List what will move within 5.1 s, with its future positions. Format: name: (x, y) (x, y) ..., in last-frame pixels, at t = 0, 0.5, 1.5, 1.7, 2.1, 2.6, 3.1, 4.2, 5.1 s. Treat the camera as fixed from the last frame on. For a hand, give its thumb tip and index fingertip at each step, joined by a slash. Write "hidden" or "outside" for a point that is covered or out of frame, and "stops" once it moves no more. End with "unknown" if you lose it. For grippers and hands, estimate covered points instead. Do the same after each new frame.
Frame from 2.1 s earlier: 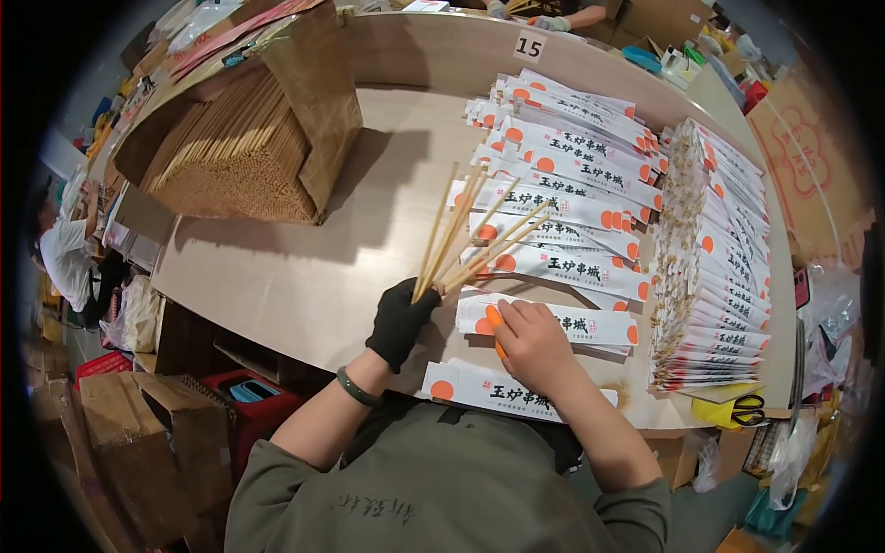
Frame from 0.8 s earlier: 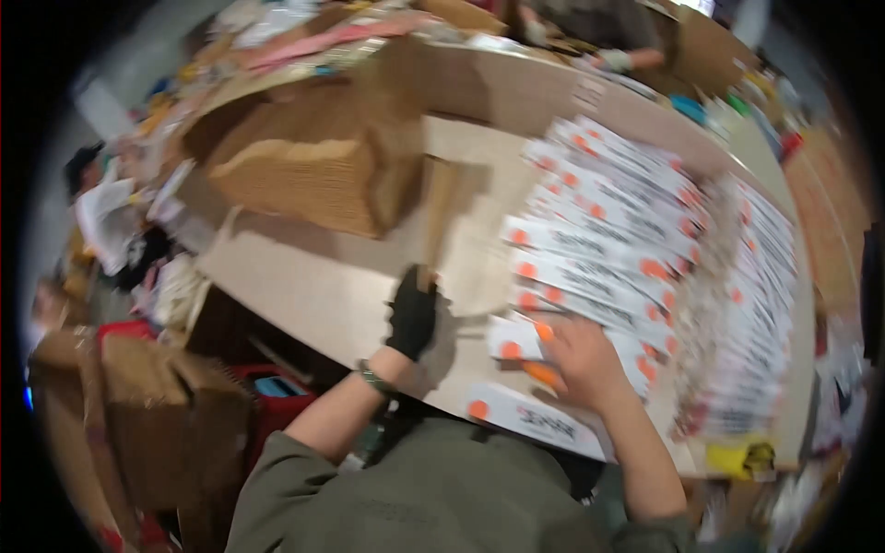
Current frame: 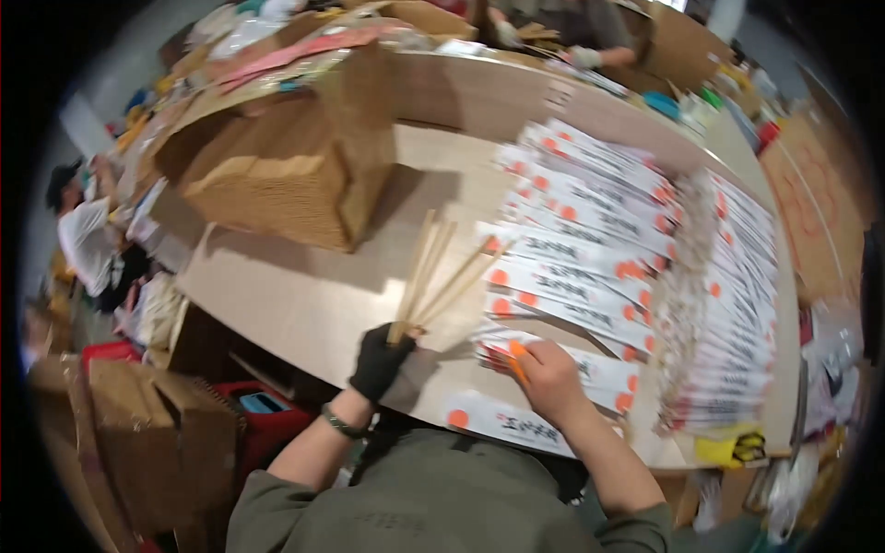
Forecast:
small bunch of bamboo chopsticks: (431, 281) (435, 296) (461, 270) (462, 287) (460, 309) (465, 314) (462, 331) (290, 233) hidden
white printed paper sleeve: (560, 368) (594, 341) hidden hidden hidden hidden hidden hidden hidden
white printed paper sleeve: hidden hidden (561, 369) (563, 381) (585, 346) (576, 292) (576, 292) hidden hidden
white printed paper sleeve: hidden hidden hidden hidden hidden (567, 368) (587, 369) (570, 295) hidden
left hand: (414, 332)/(421, 336) (399, 336)/(399, 336) (436, 320)/(445, 325) (428, 334)/(435, 338) (411, 344)/(412, 345) (414, 347)/(415, 354) (408, 350)/(404, 357) (294, 281)/(304, 282) (327, 116)/(321, 121)
right hand: (511, 365)/(519, 354) (555, 348)/(563, 347) (517, 382)/(512, 365) (523, 381)/(522, 371) (559, 347)/(567, 346) (542, 375)/(546, 371) (547, 363)/(558, 362) (537, 389)/(539, 347) (555, 338)/(558, 319)

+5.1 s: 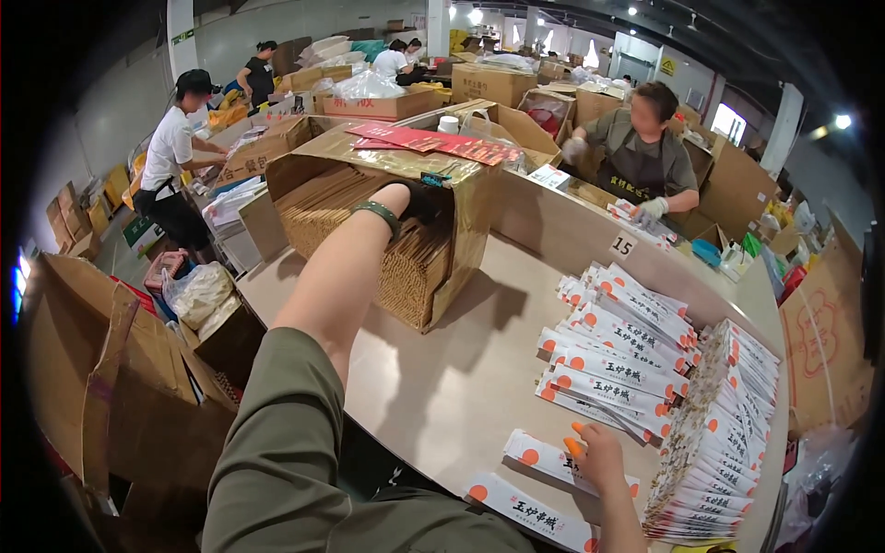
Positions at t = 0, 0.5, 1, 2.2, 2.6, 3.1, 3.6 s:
large bunch of bamboo chopsticks: hidden (473, 325) (481, 382) (470, 354) (468, 360) (453, 373) (460, 373)
white printed paper sleeve: (570, 466) (570, 466) (570, 466) (579, 474) (580, 472) (595, 464) (598, 471)
left hand: (433, 202)/(423, 203) (473, 398)/(462, 368) (474, 431)/(470, 414) (470, 412)/(468, 408) (463, 416)/(454, 408) (439, 422)/(434, 411) (436, 410)/(432, 396)
right hand: (570, 443)/(576, 428) (471, 378)/(499, 339) (451, 399)/(467, 371) (541, 481)/(541, 467) (540, 473)/(543, 462) (562, 459)/(569, 458) (565, 465)/(567, 458)

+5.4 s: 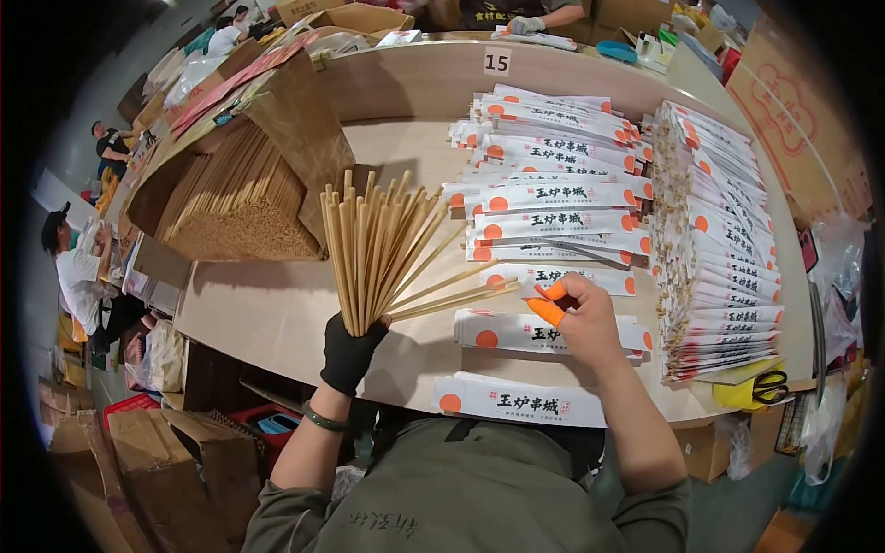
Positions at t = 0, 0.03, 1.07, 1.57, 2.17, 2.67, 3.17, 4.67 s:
large bunch of bamboo chopsticks: (373, 256) (376, 254) (442, 273) (458, 264) (447, 271) (449, 263) (452, 272) (303, 207)
left hand: (389, 319)/(376, 311) (388, 319)/(375, 310) (405, 306)/(397, 293) (423, 307)/(411, 290) (416, 314)/(408, 305) (416, 304)/(408, 298) (415, 306)/(408, 303) (320, 293)/(309, 281)
right hand: (533, 305)/(546, 311) (534, 306)/(545, 310) (505, 345)/(504, 320) (524, 345)/(529, 320) (506, 353)/(517, 322) (510, 344)/(518, 315) (505, 342)/(514, 316) (517, 349)/(509, 330)

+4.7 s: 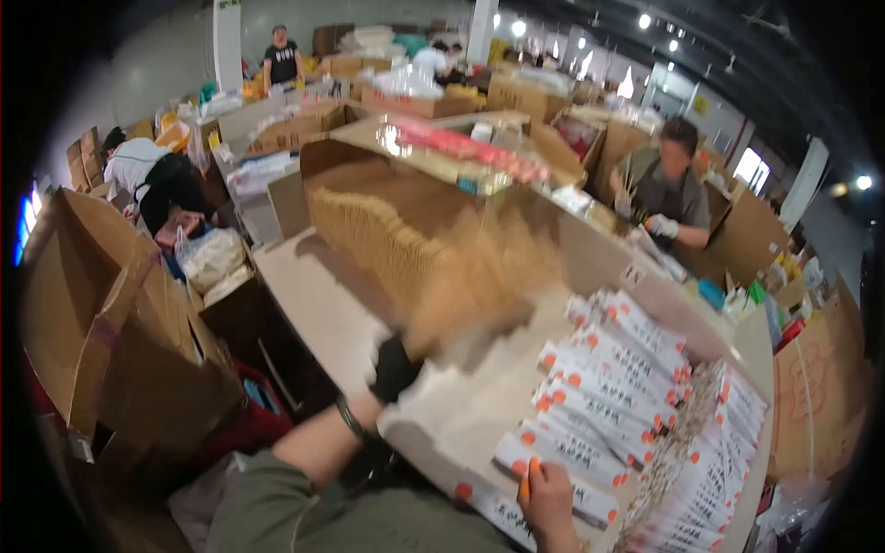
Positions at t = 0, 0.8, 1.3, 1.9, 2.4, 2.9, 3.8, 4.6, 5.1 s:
large bunch of bamboo chopsticks: (467, 288) (480, 369) (480, 374) (476, 384) (529, 365) (479, 350) (473, 377) (508, 351) (484, 355)
white printed paper sleeve: (556, 480) (562, 486) (563, 482) (580, 485) hidden hidden hidden hidden hidden
white printed paper sleeve: hidden hidden hidden hidden (561, 486) (561, 482) (581, 483) (596, 438) (596, 438)
left hand: (432, 353)/(429, 338) (452, 415)/(447, 410) (456, 421)/(444, 422) (438, 410)/(437, 396) (499, 412)/(490, 410) (453, 404)/(451, 399) (437, 420)/(435, 414) (489, 407)/(482, 403) (462, 407)/(455, 406)
right hand: (530, 482)/(534, 466) (523, 485)/(534, 473) (530, 476)/(537, 473) (549, 474)/(556, 475) (524, 490)/(533, 467) (519, 482)/(527, 475) (535, 471)/(542, 472) (541, 476)/(548, 459) (531, 480)/(539, 477)

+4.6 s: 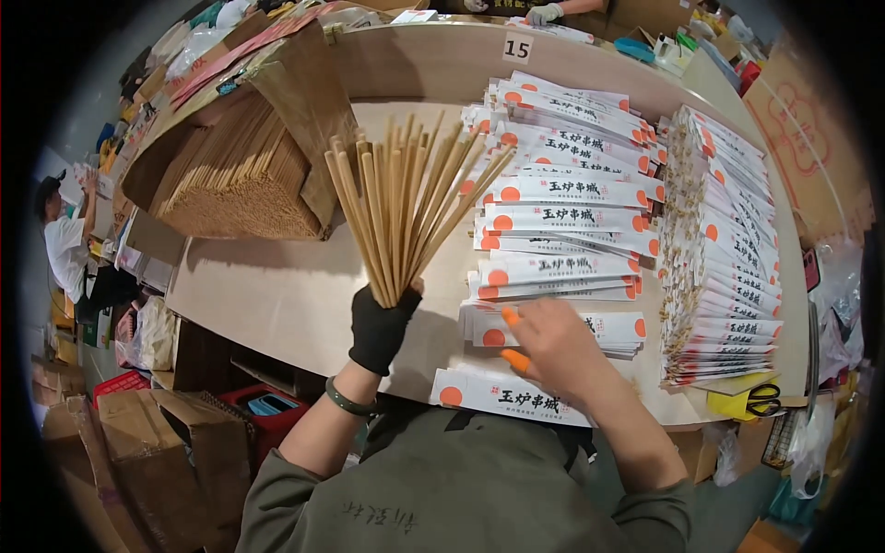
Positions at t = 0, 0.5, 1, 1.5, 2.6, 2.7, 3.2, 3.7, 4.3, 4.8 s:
large bunch of bamboo chopsticks: (398, 214) (379, 234) (384, 250) (377, 204) (386, 227) (379, 199) (384, 220) (390, 245) (389, 204) (362, 221)
white printed paper sleeve: (556, 328) (559, 329) (590, 313) (564, 258) (564, 258) (564, 258) hidden hidden hidden hidden
white printed paper sleeve: hidden hidden hidden (552, 330) (557, 295) (540, 294) (561, 261) hidden hidden hidden
white printed paper sleeve: hidden hidden hidden hidden hidden hidden (565, 333) (590, 314) (561, 261) (561, 261)
white printed paper sleeve: hidden hidden hidden hidden hidden hidden hidden hidden (551, 327) (579, 320)
left hand: (417, 288)/(412, 287) (393, 305)/(389, 307) (380, 316)/(371, 306) (409, 277)/(409, 280) (399, 303)/(403, 300) (446, 285)/(453, 282) (396, 285)/(394, 291) (385, 313)/(374, 304) (416, 272)/(412, 274) (380, 297)/(384, 296)
right hand: (522, 336)/(517, 313) (519, 342)/(526, 334) (546, 313)/(558, 315) (516, 324)/(510, 300) (516, 316)/(518, 304) (477, 327)/(476, 313) (521, 356)/(517, 342) (541, 309)/(556, 314) (511, 346)/(509, 327) (534, 324)/(544, 320)

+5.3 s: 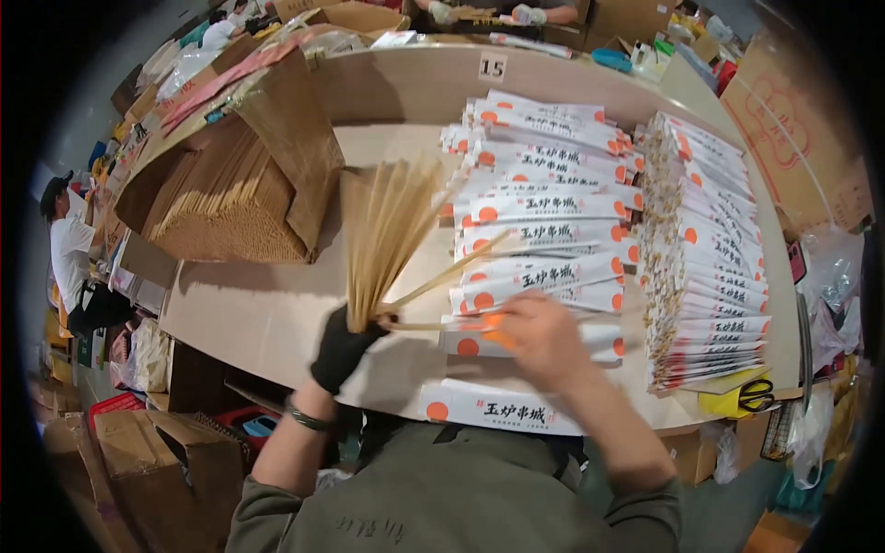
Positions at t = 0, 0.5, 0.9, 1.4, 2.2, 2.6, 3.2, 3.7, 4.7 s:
large bunch of bamboo chopsticks: (384, 246) (361, 236) (346, 256) (366, 227) (361, 246) (385, 261) (391, 229) (374, 245) (398, 234)
white printed paper sleeve: (532, 329) (543, 300) hidden hidden hidden hidden hidden hidden hidden
white printed paper sleeve: hidden (544, 344) (571, 317) (529, 309) hidden hidden hidden hidden hidden
white printed paper sleeve: hidden hidden hidden hidden (561, 328) (588, 323) (544, 282) hidden hidden
white printed paper sleeve: hidden hidden hidden hidden hidden hidden (545, 341) (567, 325) hidden
left hand: (389, 326)/(388, 314) (385, 296)/(389, 296) (368, 322)/(368, 328) (427, 307)/(435, 306) (376, 320)/(379, 321) (366, 333)/(363, 328) (393, 289)/(396, 299) (376, 314)/(375, 316) (399, 295)/(400, 302)
right hand: (498, 335)/(504, 327) (503, 367)/(497, 351) (526, 313)/(537, 318) (458, 349)/(460, 335) (515, 329)/(527, 331) (529, 326)/(538, 317) (498, 360)/(492, 346) (516, 319)/(529, 321) (500, 362)/(499, 353)

